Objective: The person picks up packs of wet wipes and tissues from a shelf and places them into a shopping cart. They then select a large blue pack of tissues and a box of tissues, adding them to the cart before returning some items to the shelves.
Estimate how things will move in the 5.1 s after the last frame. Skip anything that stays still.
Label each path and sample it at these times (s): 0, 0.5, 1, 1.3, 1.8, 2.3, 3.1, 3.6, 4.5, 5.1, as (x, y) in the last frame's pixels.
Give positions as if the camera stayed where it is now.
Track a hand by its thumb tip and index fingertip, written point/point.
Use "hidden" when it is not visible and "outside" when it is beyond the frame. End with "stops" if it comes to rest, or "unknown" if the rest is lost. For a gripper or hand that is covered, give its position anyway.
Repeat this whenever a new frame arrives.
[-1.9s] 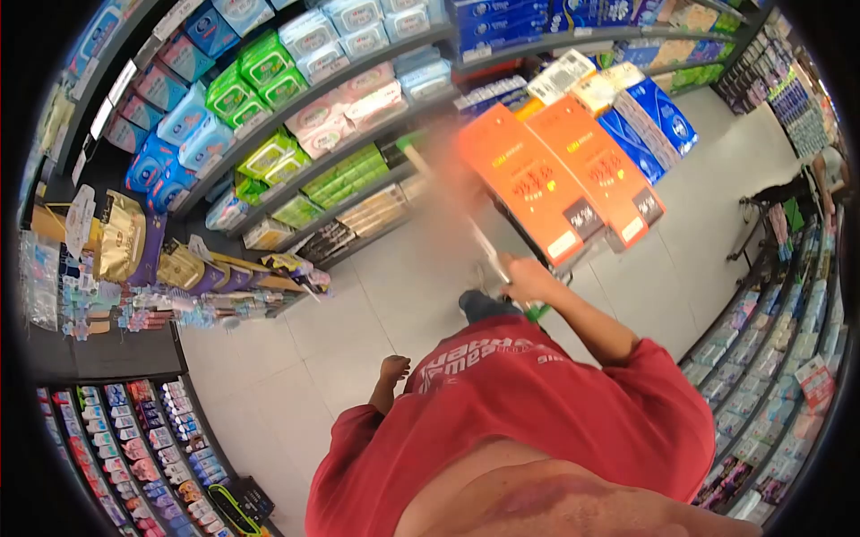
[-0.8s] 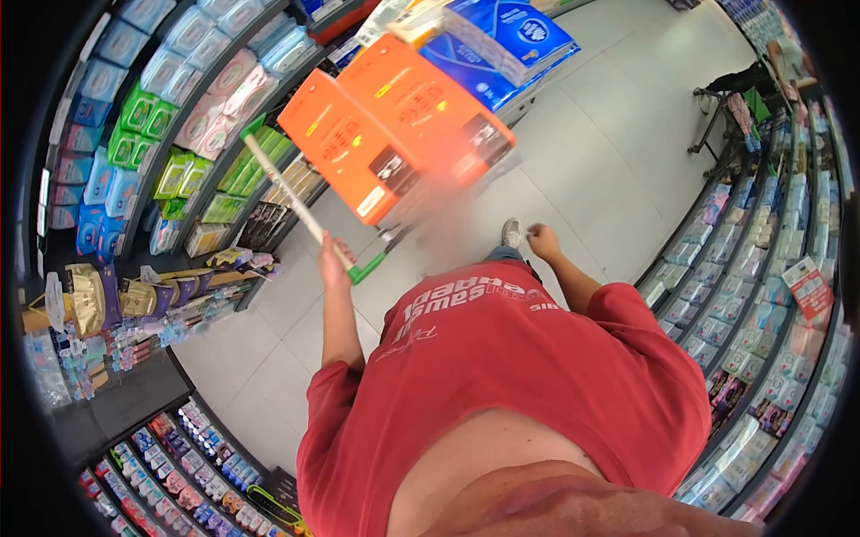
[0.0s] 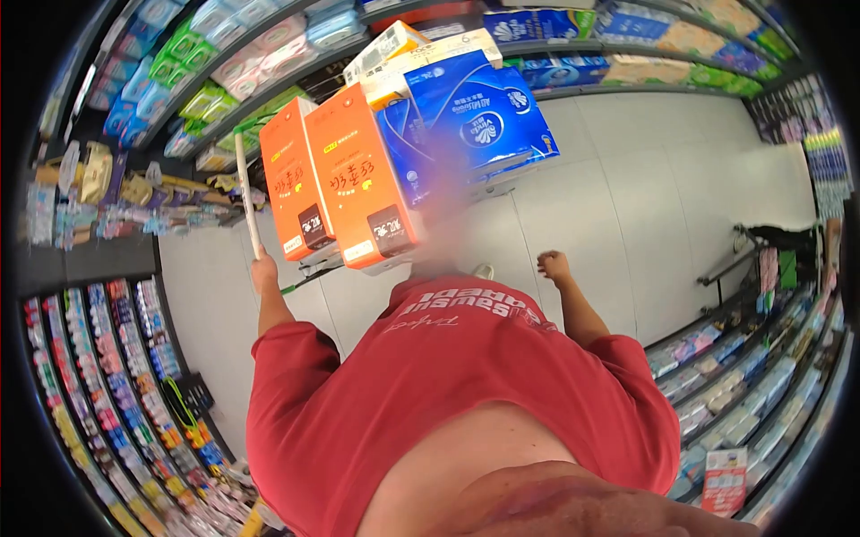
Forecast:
shopping cart with green trim: (376, 168) (381, 173) (381, 157) (383, 151) (408, 74) stops
blue Vinda tissue pack: (484, 118) (484, 118) (484, 118) (484, 118) (484, 118) (436, 110) (441, 57) outside outside outside
left hand: (260, 244)/(260, 261) (261, 255)/(264, 274) (263, 254)/(269, 275) (264, 251)/(269, 274) (271, 172)/(261, 181) (401, 88)/(405, 103) (438, 16)/(408, 24) outside outside outside
right hand: (539, 258)/(537, 258) (577, 253)/(576, 254) (571, 192)/(570, 194) (571, 156)/(569, 158) (500, 30)/(501, 35) (461, 67)/(468, 69) (486, 26)/(455, 23) outside unknown

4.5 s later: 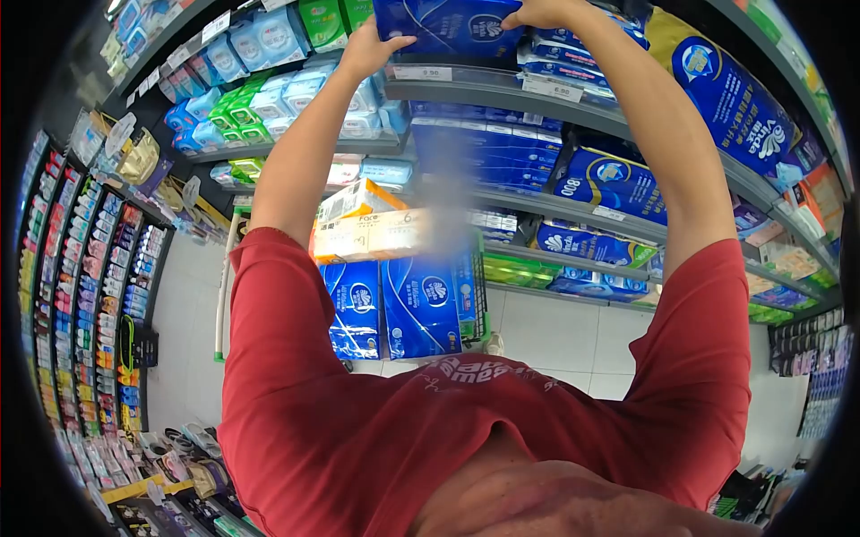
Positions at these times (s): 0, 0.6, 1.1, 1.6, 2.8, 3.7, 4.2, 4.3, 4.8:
blue Vinda tissue pack: (421, 306) (421, 306) (421, 306) (421, 306) (455, 313) (445, 133) outside outside outside
right hand: (506, 23)/outside (508, 15)/outside (504, 12)/(505, 3) unknown

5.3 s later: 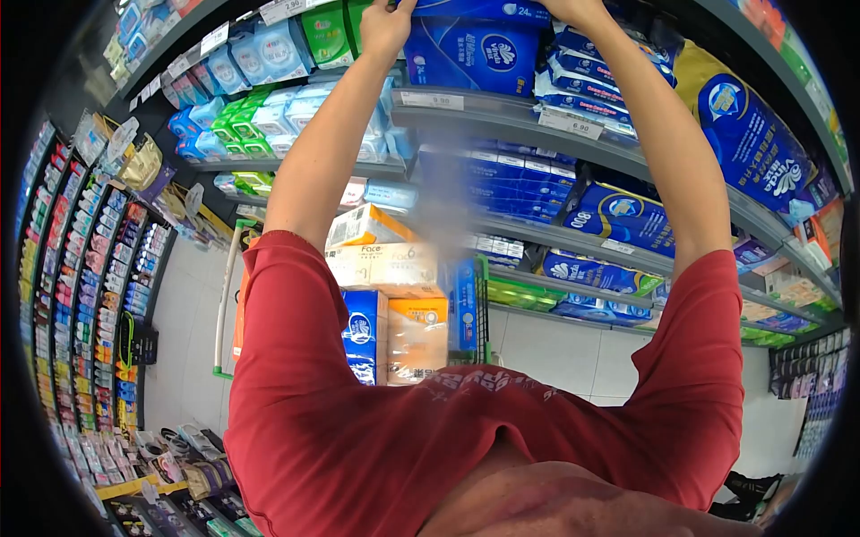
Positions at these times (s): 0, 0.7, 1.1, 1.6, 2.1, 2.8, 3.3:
blue Vinda tissue pack: (359, 336) (359, 336) (359, 336) (349, 336) (353, 340) (351, 344) (364, 251)
left hand: outside (407, 16)/(386, 11) (338, 168)/(336, 156) (316, 326)/(314, 318) (315, 332)/(316, 323) (330, 344)/(303, 296) (322, 286)/(296, 205)
right hand: outside outside (486, 101)/(505, 72) (395, 336)/(401, 330) (359, 348)/(372, 350) (357, 365)/(375, 328) (412, 314)/(424, 224)

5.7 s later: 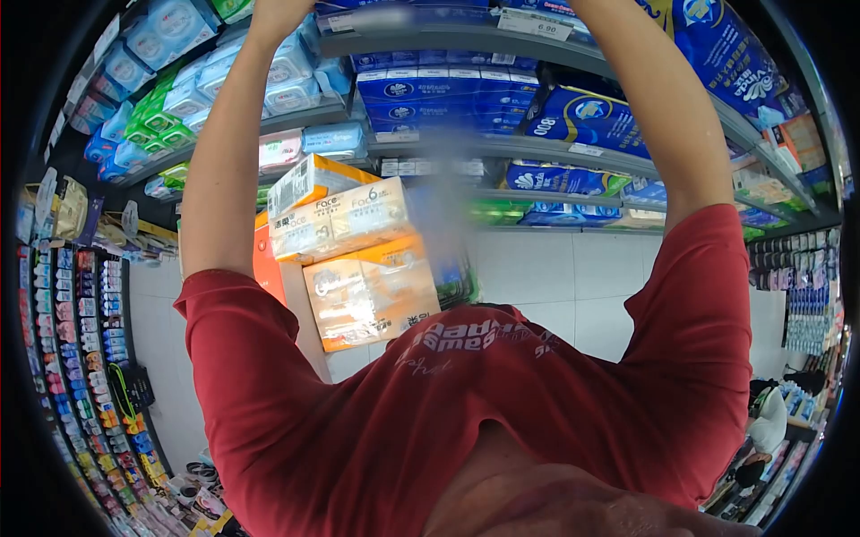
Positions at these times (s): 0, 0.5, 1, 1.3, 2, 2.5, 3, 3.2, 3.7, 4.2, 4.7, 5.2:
shopping cart with green trim: (343, 275) (343, 275) (343, 275) (343, 275) (343, 275) (330, 279) (339, 282) (337, 280) (338, 282) (344, 290) (366, 306) (387, 338)

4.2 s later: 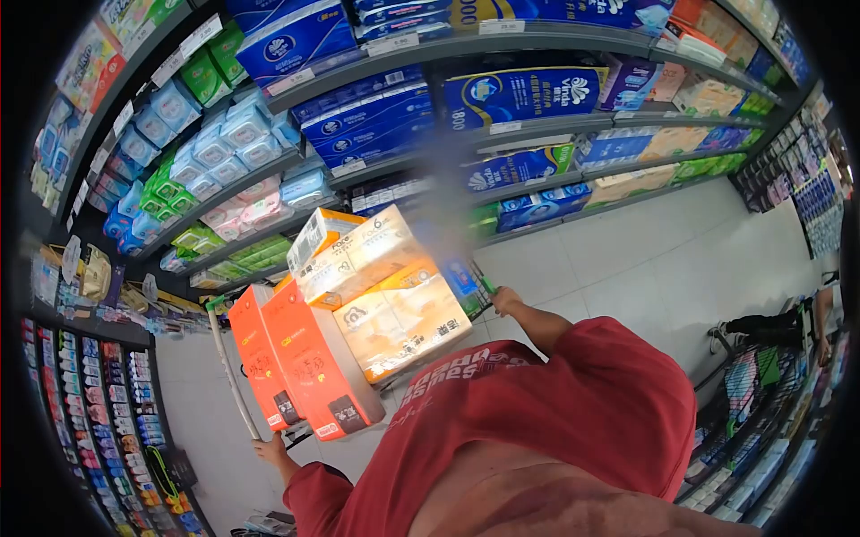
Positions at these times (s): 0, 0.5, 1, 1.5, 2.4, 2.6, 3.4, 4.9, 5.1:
shopping cart with green trim: (352, 329) (387, 345) (420, 379) (414, 398) (460, 458) (464, 459) (550, 408) (628, 244) (632, 238)
left hand: (277, 431)/(249, 439) (327, 466)/(290, 472) (365, 507)/(346, 513) (417, 532)/outside (538, 497)/(529, 499) (565, 472)/(551, 473) (623, 404)/(602, 396) (656, 212)/(655, 222) (665, 208)/(658, 221)
right hand: (491, 297)/(494, 302) (512, 286)/(514, 287) (533, 295)/(535, 297) (519, 297)/(515, 299) (605, 350)/(602, 350) (621, 348)/(619, 347) (662, 336)/(659, 337) (703, 232)/(699, 235) (697, 222)/(693, 225)

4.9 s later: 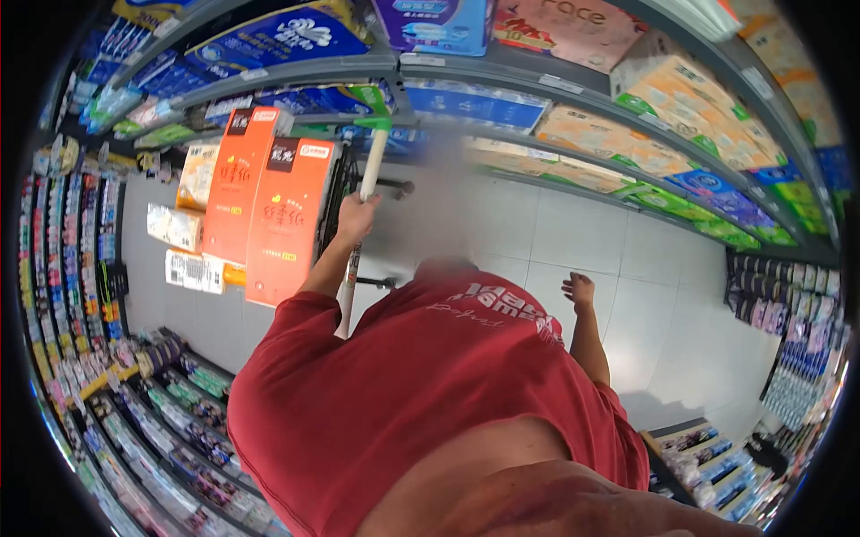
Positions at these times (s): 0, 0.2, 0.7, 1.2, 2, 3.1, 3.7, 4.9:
shopping cart with green trim: (275, 215) (280, 209) (321, 225) (358, 217) (390, 229) stops
large orange tissue pack: (239, 185) (239, 185) (239, 185) (239, 185) (325, 177) (326, 149) outside hidden
left hand: (380, 193)/(373, 205) (392, 191)/(385, 207) (423, 199)/(419, 223) (458, 234)/(442, 236) (305, 266)/(300, 278) (284, 282)/(273, 267) (312, 26)/(274, 2) unknown
right hand: (571, 272)/(568, 273) (564, 252)/(563, 254) (577, 209)/(576, 212) (540, 147)/(538, 149) (391, 105)/(405, 95) (401, 66)/(420, 52) unknown

